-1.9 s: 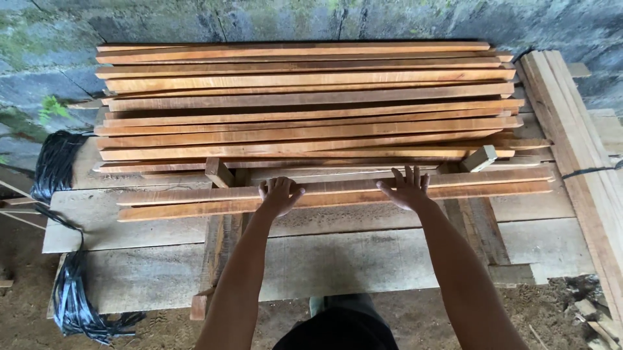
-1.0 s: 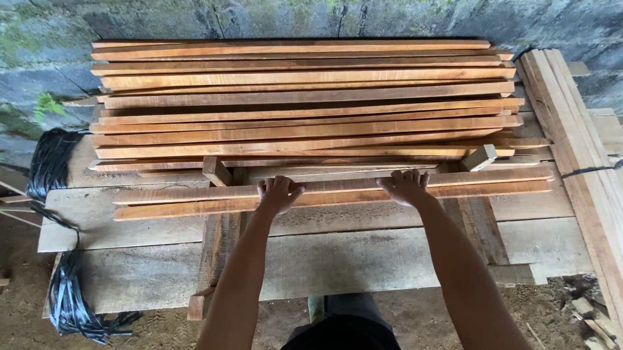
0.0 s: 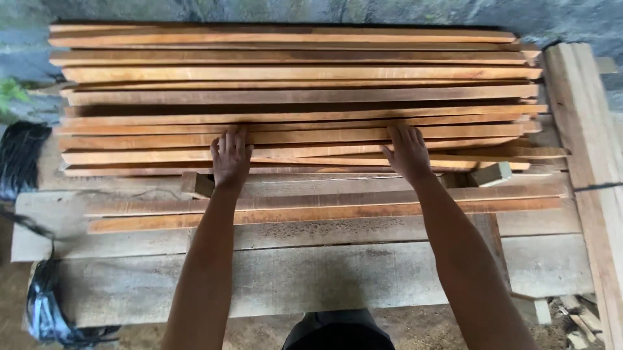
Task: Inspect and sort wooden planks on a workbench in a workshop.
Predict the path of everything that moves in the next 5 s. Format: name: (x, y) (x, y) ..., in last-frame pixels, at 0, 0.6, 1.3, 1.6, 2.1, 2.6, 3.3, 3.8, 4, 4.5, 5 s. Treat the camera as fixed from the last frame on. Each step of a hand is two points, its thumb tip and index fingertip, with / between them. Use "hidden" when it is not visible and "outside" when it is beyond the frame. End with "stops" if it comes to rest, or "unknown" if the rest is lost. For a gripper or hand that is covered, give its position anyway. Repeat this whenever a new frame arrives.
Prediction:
golden-orange wooden plank: (307, 136) (311, 137) (322, 155) (311, 151) (324, 168) stops
tan-brown wooden plank: (302, 126) (302, 126) (302, 126) (302, 126) (311, 125) (310, 122) (326, 135) (331, 163) (328, 172) (327, 199) (332, 221)
left hand: (253, 150)/(244, 130) (245, 143)/(239, 131) (246, 162)/(238, 148) (249, 163)/(243, 147) (248, 130)/(242, 118) (248, 125)/(242, 116) (244, 145)/(242, 124) (236, 166)/(231, 158) (241, 180)/(233, 172) (252, 210)/(235, 195) (264, 245)/(244, 225)
right hand: (381, 148)/(390, 129) (388, 145)/(394, 130) (411, 165)/(417, 145) (406, 165)/(413, 148) (399, 135)/(404, 122) (394, 126)/(400, 110) (402, 141)/(418, 128) (425, 167)/(427, 156) (417, 179)/(422, 167) (414, 205)/(422, 194) (405, 236)/(414, 218)

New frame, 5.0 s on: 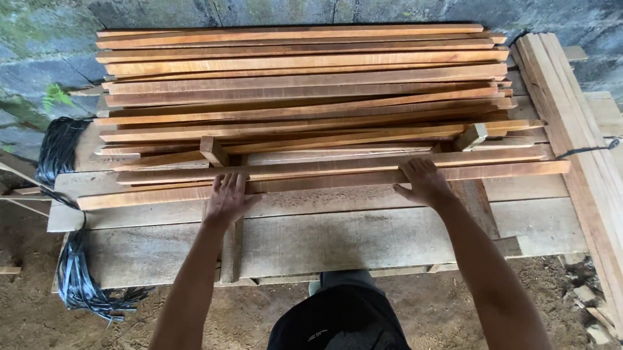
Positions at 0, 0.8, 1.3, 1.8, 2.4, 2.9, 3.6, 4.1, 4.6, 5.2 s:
left hand: (264, 197)/(245, 177) (264, 198)/(251, 187) (265, 194)/(254, 181) (263, 193)/(260, 176) (294, 187)/(284, 157) (301, 187)/(288, 164) (299, 188)/(287, 164) (299, 189)/(288, 163) (325, 184)/(312, 160) (323, 185)/(311, 160)
right hand: (393, 187)/(400, 168) (390, 189)/(397, 174) (385, 184)/(394, 170) (386, 183)/(395, 167) (362, 183)/(367, 149) (351, 184)/(359, 160) stops

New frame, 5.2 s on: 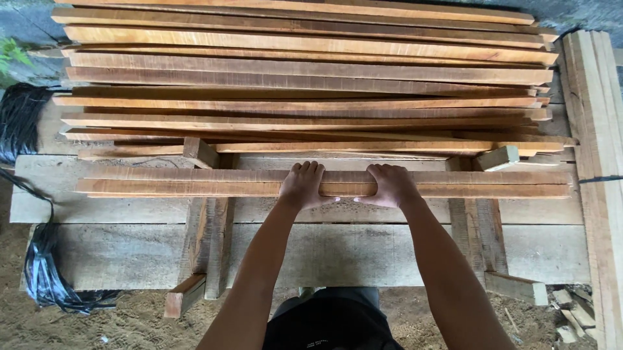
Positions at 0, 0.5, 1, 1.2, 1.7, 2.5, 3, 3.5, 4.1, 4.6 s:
left hand: (331, 201)/(320, 173) (331, 203)/(320, 174) (298, 202)/(292, 169) (284, 201)/(269, 175) (278, 198)/(267, 173) (281, 197)/(265, 172) (274, 164)/(260, 174) (268, 162)/(261, 172) (260, 160)/(253, 144) (251, 138)/(249, 136)
right hand: (363, 202)/(371, 176) (362, 202)/(371, 176) (363, 202)/(372, 175) (362, 202)/(373, 175) (362, 199)/(373, 170) (390, 192)/(404, 173) (392, 164)/(407, 183) (398, 164)/(406, 176) (382, 159)/(397, 142) (397, 148)/(401, 139)

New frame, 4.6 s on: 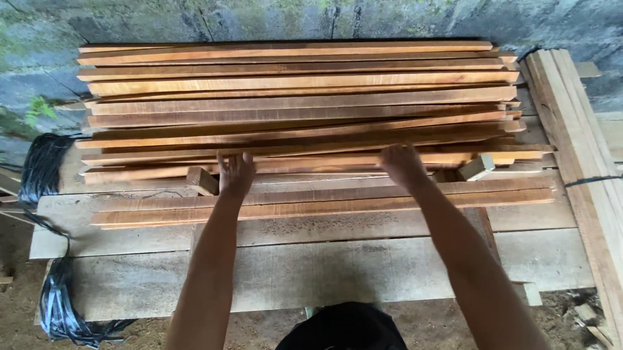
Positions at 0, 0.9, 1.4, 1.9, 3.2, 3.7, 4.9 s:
golden-orange wooden plank: (316, 160) (325, 185) (327, 206) (329, 219) (324, 226) stops
left hand: (248, 164)/(245, 161) (246, 196)/(239, 184) (256, 223)/(243, 209) (254, 229)/(244, 219) (260, 238)/(262, 230) (254, 233)/(257, 232) (270, 226)/(260, 207)
right hand: (383, 162)/(386, 154) (417, 180)/(421, 172) (416, 212)/(421, 198) (415, 214)/(418, 211) (403, 230)/(406, 222) (405, 227)/(407, 226) (378, 222)/(387, 204)

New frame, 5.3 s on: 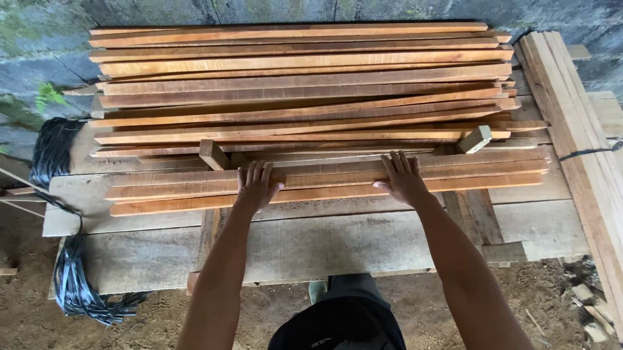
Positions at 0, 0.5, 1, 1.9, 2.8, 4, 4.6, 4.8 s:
left hand: (281, 185)/(271, 164) (277, 177)/(271, 166) (277, 178)/(271, 166) (278, 177)/(271, 165) (278, 176)/(272, 164) (258, 145)/(257, 138) (252, 136)/(246, 130) (252, 137)/(245, 129)
right hand: (376, 183)/(381, 156) (370, 183)/(383, 157) (370, 183)/(383, 157) (370, 182)/(383, 156) (370, 181)/(383, 157) (386, 138)/(392, 126) (389, 125)/(393, 114) (396, 119)/(402, 114)

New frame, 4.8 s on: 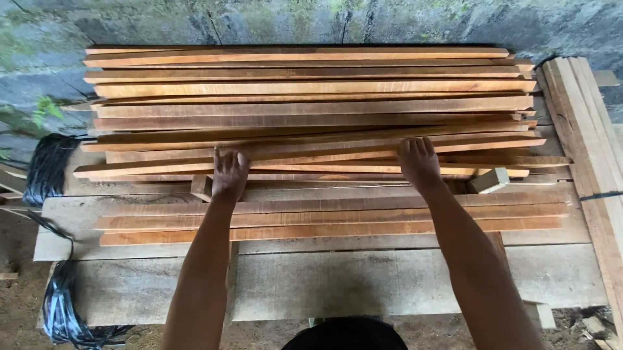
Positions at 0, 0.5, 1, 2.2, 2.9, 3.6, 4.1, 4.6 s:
pale orange wooden plank: (311, 157) (316, 166) (311, 190) (321, 220) (323, 231) (324, 232) (322, 226) (323, 224)
left hand: (248, 164)/(240, 156) (254, 169)/(244, 159) (248, 197)/(240, 177) (265, 229)/(250, 218) (273, 240)/(262, 225) (276, 241)/(264, 210) (303, 239)/(295, 195) (302, 235)/(292, 214)
right hand: (398, 152)/(404, 148) (414, 164)/(413, 155) (402, 190)/(397, 183) (391, 222)/(402, 210) (385, 239)/(390, 224) (383, 238)/(390, 206) (371, 235)/(371, 194) (371, 229)/(375, 212)

